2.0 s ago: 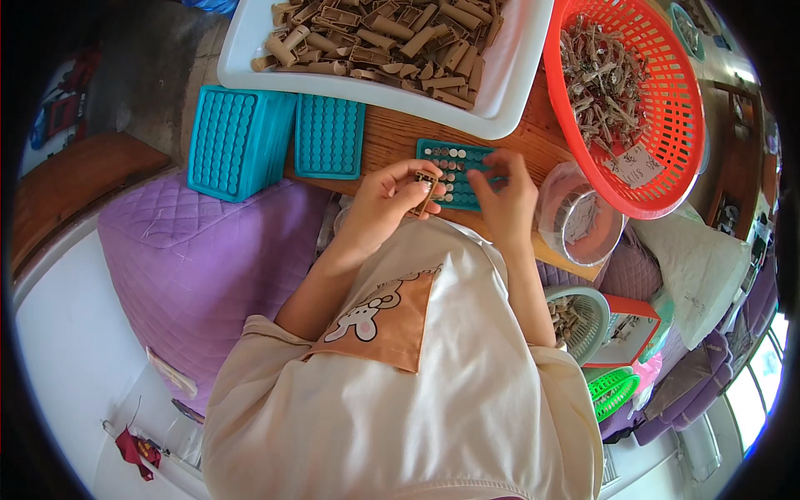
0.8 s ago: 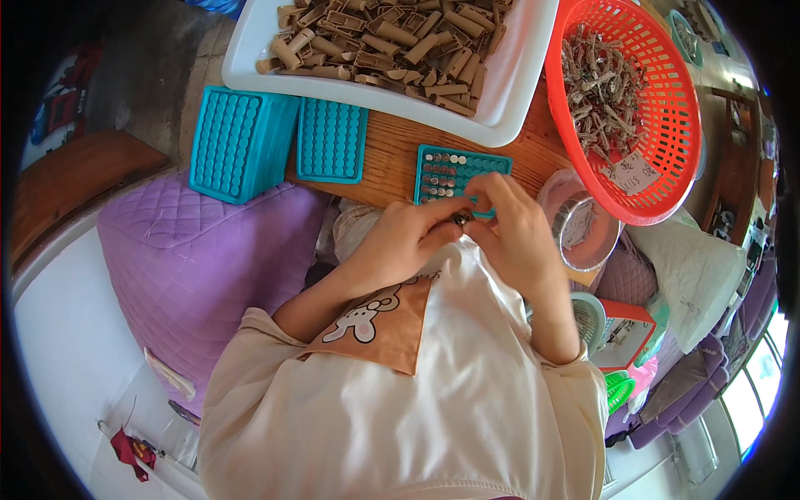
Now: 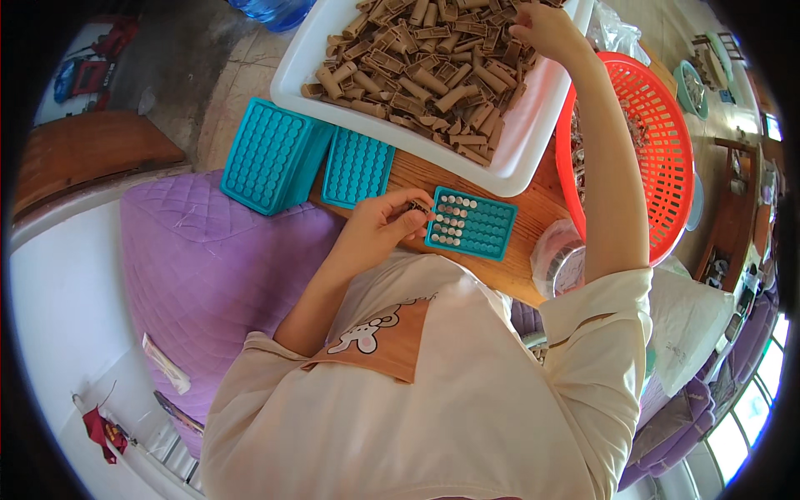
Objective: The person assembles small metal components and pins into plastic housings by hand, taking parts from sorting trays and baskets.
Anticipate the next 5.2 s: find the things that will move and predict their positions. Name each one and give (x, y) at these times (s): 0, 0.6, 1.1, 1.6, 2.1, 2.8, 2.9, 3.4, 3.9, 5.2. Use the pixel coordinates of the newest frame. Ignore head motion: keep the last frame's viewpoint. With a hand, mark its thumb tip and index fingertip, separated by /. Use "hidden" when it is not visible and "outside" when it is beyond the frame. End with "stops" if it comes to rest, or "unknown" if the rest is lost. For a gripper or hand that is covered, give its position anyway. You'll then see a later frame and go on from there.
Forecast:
tan plastic housing half: (419, 210) (430, 212) (453, 197) (481, 205) (485, 217) (447, 196) (453, 202) (489, 238) (502, 244) (498, 262)
tan plastic cover half: hidden (517, 79) (533, 190) (492, 209) (485, 225) (452, 201) (457, 206) (491, 241) (504, 246) (501, 264)
small clear plastic tab: hidden hidden hidden hidden hidden hidden hidden hidden (576, 267) (517, 255)
left hand: (423, 216)/(430, 205) (435, 212)/(447, 186) (444, 193)/(452, 161) (485, 225)/(490, 185) (500, 236)/(498, 206) (437, 188)/(462, 178) (438, 189)/(472, 189) (484, 225)/(507, 228) (495, 233)/(509, 218) (500, 246)/(513, 243)
right hand: (511, 28)/(517, 19) (536, 85)/(545, 81) (529, 214)/(538, 190) (485, 235)/(498, 213) (472, 236)/(479, 223) (565, 283)/(569, 269) (575, 278)/(580, 270) (574, 264)/(578, 256) (579, 272)/(577, 267) (526, 258)/(535, 250)

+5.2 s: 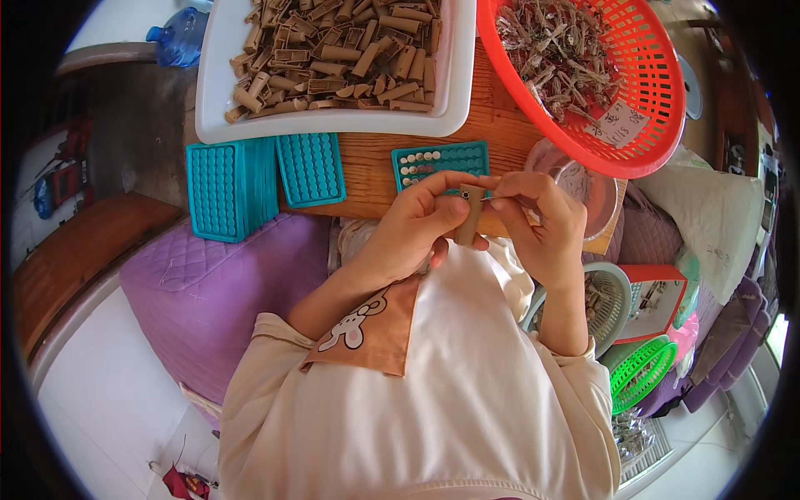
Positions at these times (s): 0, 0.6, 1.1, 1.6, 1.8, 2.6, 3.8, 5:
tan plastic housing half: (469, 214) (476, 209) (474, 214) (496, 206) (497, 220) (530, 182) hidden hidden
tan plastic cover half: (472, 215) (480, 210) (478, 216) (500, 210) (502, 220) (534, 186) hidden hidden
bundled LED wire string: hidden hidden (453, 161) (467, 161) (474, 149) (525, 118) hidden hidden
left hand: (461, 195)/(482, 186) (476, 196)/(491, 183) (485, 227)/(479, 196) (494, 268)/(477, 176) (515, 291)/(512, 169) (539, 242)/(506, 161) (493, 260)/(482, 233) (447, 229)/(438, 208)
right hand: (501, 200)/(506, 187) (505, 195)/(508, 190) (533, 190)/(525, 185) (528, 209)/(487, 178) (525, 240)/(465, 207) (580, 183)/(528, 150) (604, 298)/(603, 290) unknown

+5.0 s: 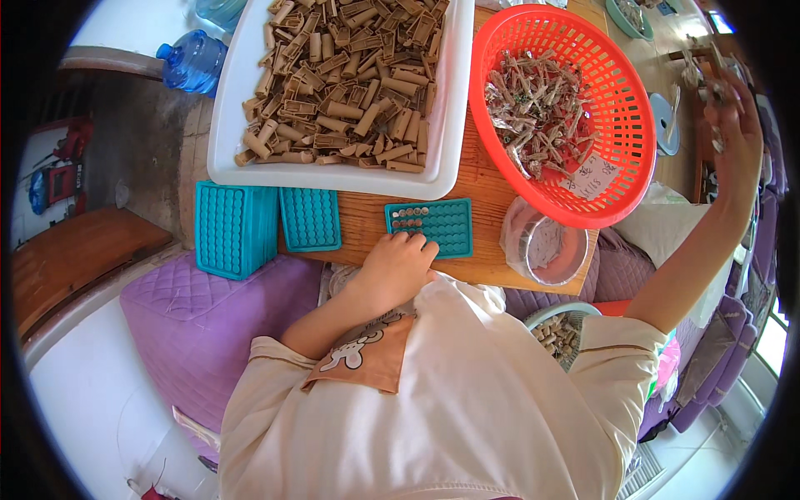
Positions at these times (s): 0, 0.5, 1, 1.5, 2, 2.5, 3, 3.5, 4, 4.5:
LED wire string with metal contacts: (715, 97) (630, 137) (473, 228) (464, 222) (461, 232) (473, 226) (442, 192) (446, 204) (453, 217) (413, 210)
tan plastic housing half: hidden hidden hidden hidden hidden (337, 93) (436, 196) (437, 198) (438, 213) (410, 210)
left hand: (433, 277)/(425, 258) (434, 281)/(430, 263) (469, 245)/(468, 201) (429, 194)/(428, 166) (332, 98)/(338, 91) (345, 92)/(343, 90) (434, 209)/(437, 177) (437, 211)/(440, 178) (444, 236)/(439, 185) (411, 217)/(412, 178)
right hand: (706, 99)/(705, 71) (632, 129)/(623, 123) (477, 240)/(483, 214) (470, 231)/(477, 211) (468, 234)/(471, 223) (480, 227)/(484, 218) (449, 199)/(456, 194) (451, 208)/(459, 202) (454, 226)/(464, 222) (441, 229)/(438, 213)

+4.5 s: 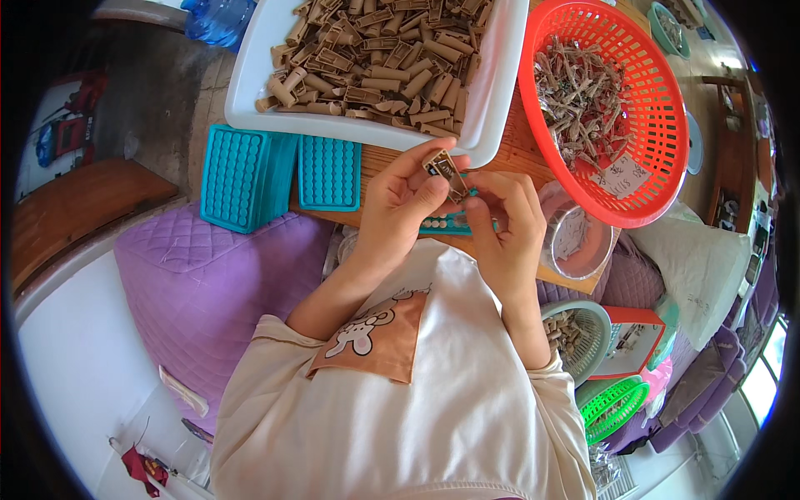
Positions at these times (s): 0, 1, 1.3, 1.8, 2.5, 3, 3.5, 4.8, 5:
LED wire string with metal contacts: (448, 175) (465, 185) (430, 183) (417, 203) (415, 202) (422, 206) (428, 209) hidden hidden
tan plastic housing half: (445, 175) (462, 181) (429, 188) (416, 208) (415, 207) (421, 212) stops
left hand: (446, 182)/(450, 142) (462, 191)/(462, 153) (430, 181)/(435, 150) (414, 201)/(422, 178) (414, 201)/(423, 179) (421, 210)/(428, 182) (428, 208)/(439, 193) (433, 226)/(439, 203) (430, 219)/(437, 203)
right hand: (474, 200)/(475, 182) (469, 193)/(477, 157) (468, 210)/(471, 184) (461, 184)/(460, 173) (459, 185)/(455, 175) (459, 196)/(470, 186) (459, 204)/(464, 190) (442, 221)/(447, 215) (441, 220)/(442, 209)

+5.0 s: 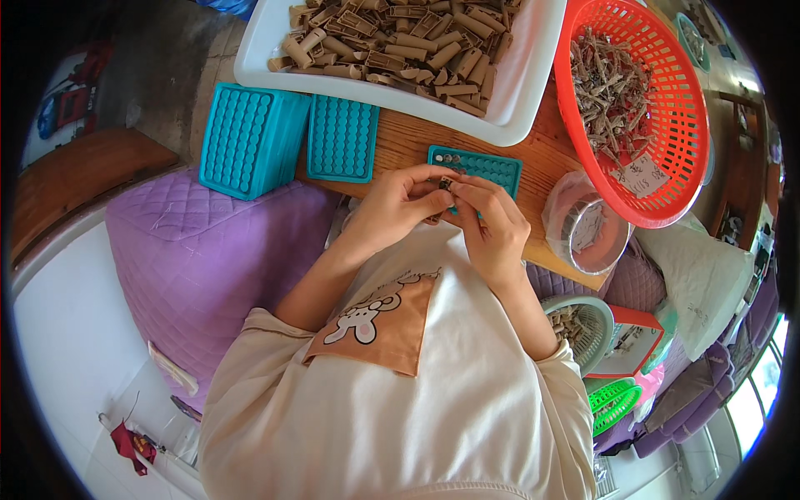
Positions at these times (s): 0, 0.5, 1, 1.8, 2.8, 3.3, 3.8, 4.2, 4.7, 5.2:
tan plastic housing half: (444, 190) (425, 193) (444, 194) (447, 226) (419, 199) (409, 158) (444, 148) (452, 153) (476, 189) (412, 148)
tan plastic cover half: hidden hidden hidden hidden hidden (518, 103) (478, 154) (469, 158) (484, 190) (420, 150)
left hand: (451, 197)/(457, 181) (432, 181)/(444, 174) (448, 204)/(457, 184) (445, 241)/(456, 221) (422, 198)/(439, 187) (386, 147)/(410, 116) (439, 161)/(439, 110) (460, 176)/(457, 127) (492, 216)/(487, 169) (392, 135)/(435, 123)
right hand: (461, 199)/(465, 188) (470, 173)/(471, 163) (460, 200)/(467, 192) (458, 231)/(455, 197) outside (516, 124)/(515, 91) (473, 181)/(482, 151) (463, 189)/(479, 162) (447, 214)/(449, 193) (559, 251)/(561, 230)

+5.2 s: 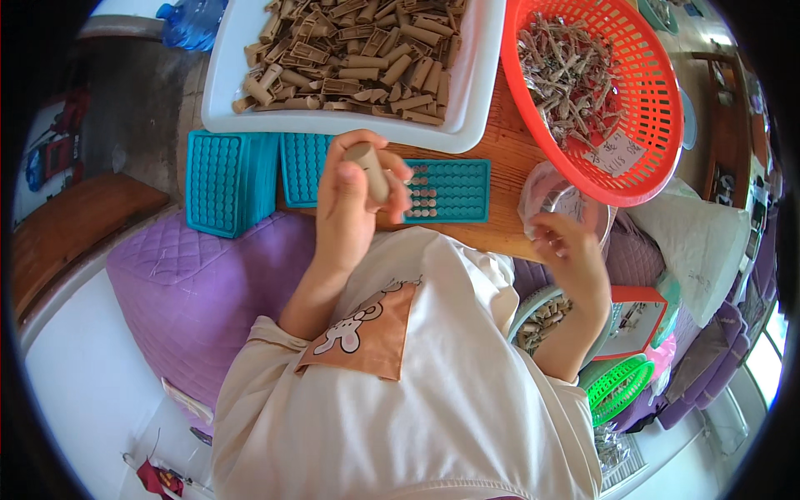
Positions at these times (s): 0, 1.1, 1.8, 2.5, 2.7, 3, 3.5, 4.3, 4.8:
tan plastic housing half: (365, 171) (450, 188) (460, 218) (462, 220) (467, 225) (468, 225) (474, 220) (508, 244) (490, 253)
tan plastic cover half: (372, 172) (454, 189) (464, 219) (465, 222) (471, 226) (472, 226) (477, 223) (512, 249) (495, 254)
small clear plastic tab: hidden (578, 206) (484, 202) (486, 208) (498, 211) (489, 210) hidden hidden hidden
left hand: (341, 164)/(386, 142) (430, 169)/(462, 171) (450, 195)/(474, 192) (457, 199)/(480, 194) (461, 203)/(484, 198) (462, 204)/(484, 198) (475, 205)/(488, 192) (490, 288)/(481, 251) (515, 279)/(518, 219)
right hand: (538, 244)/(537, 222) (582, 212)/(581, 208) (499, 201)/(505, 192) (503, 208)/(510, 204) (507, 212)/(518, 208) (501, 209)/(509, 209) (498, 206)/(503, 204) (551, 249)/(493, 217) (476, 264)/(471, 240)

